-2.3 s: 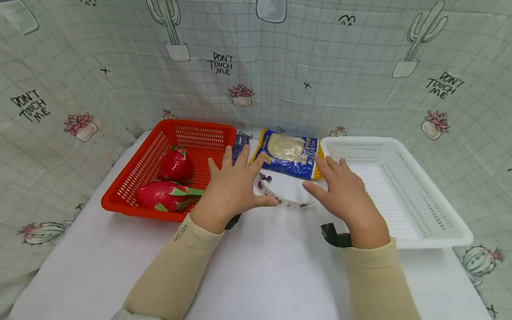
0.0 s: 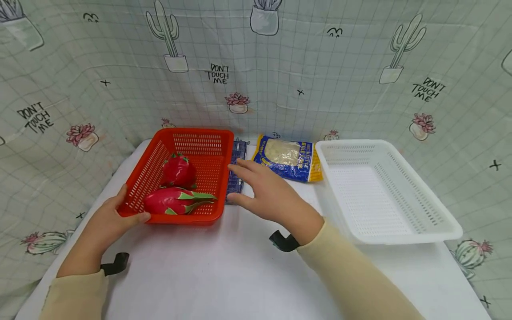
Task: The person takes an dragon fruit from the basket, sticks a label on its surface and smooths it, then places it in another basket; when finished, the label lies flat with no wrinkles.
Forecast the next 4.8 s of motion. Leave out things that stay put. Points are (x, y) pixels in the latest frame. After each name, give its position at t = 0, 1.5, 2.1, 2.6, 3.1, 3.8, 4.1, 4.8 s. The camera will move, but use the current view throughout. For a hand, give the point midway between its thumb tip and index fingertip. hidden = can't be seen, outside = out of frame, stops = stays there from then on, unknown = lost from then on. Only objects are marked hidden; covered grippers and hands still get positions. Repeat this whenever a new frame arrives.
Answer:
elongated pink dragon fruit with long green tip: (173, 202) (165, 202) (159, 204) (159, 205) (169, 204) (171, 183) (181, 164) (270, 172)
right hand: (232, 182) (165, 204) (158, 206) (164, 206) (173, 206) (174, 184) (186, 173) (271, 182)

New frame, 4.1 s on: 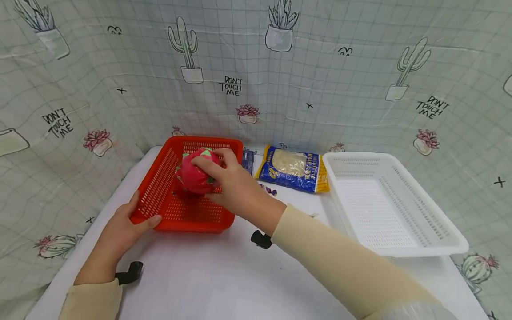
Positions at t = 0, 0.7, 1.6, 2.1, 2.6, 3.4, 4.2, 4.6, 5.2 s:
elongated pink dragon fruit with long green tip: (199, 172) (286, 182) (281, 238) (277, 229) (308, 208) (312, 215) stops
left hand: (152, 202) (153, 202) (153, 202) (153, 202) (153, 202) (153, 202) (153, 202) (153, 202) (177, 197)
right hand: (202, 180) (285, 191) (287, 249) (271, 231) (302, 208) (306, 211) stops

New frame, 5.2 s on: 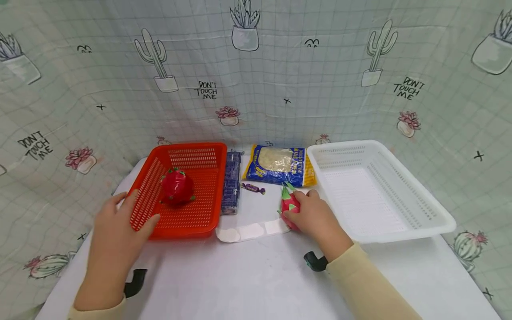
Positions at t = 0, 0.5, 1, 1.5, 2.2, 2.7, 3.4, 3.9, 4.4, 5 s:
white strip of printed fruit labels: (252, 231) (252, 231) (279, 223) (281, 226) (279, 225) (279, 207) (268, 205) (270, 209) stops
left hand: (158, 204) (278, 239) (275, 233) (272, 229) (274, 221) (274, 202) (273, 177) (277, 180) (282, 183) (278, 180)
right hand: (291, 202) (291, 191) (290, 176) (288, 183) (289, 184) (298, 180) (288, 178) stops

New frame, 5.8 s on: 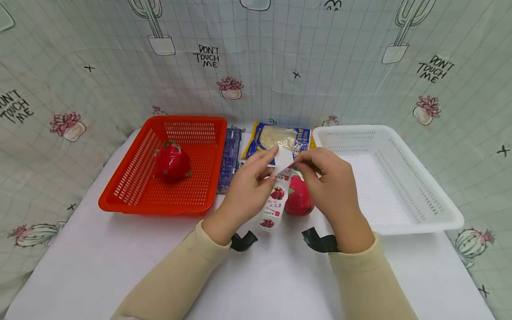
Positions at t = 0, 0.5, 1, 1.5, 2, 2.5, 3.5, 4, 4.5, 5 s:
elongated pink dragon fruit with long green tip: (298, 196) (298, 196) (298, 196) (298, 196) (298, 196) (301, 193) (288, 194) stops
white strip of printed fruit labels: (277, 192) (272, 188) (266, 196) (262, 209) (252, 225) (244, 180) stops
single white and red label sticker: (287, 172) (304, 161) (308, 167) (307, 164) (305, 165) (307, 167) (299, 188) (294, 189) stops
left hand: (279, 163) (271, 160) (265, 168) (257, 178) (258, 180) (300, 191) (288, 192) stops
right hand: (297, 163) (317, 153) (321, 152) (319, 153) (317, 153) (318, 154) (303, 178) (296, 183) (295, 184) (289, 187)

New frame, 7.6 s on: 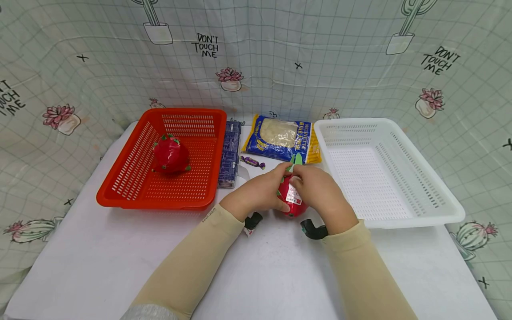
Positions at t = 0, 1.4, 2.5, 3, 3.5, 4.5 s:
elongated pink dragon fruit with long green tip: (293, 193) (293, 193) (293, 194) (292, 193) (289, 191) (303, 188)
single white and red label sticker: (294, 193) (294, 191) (293, 194) (293, 193) (292, 186) (310, 187)
left hand: (293, 185) (292, 186) (292, 191) (291, 191) (277, 184) (281, 185)

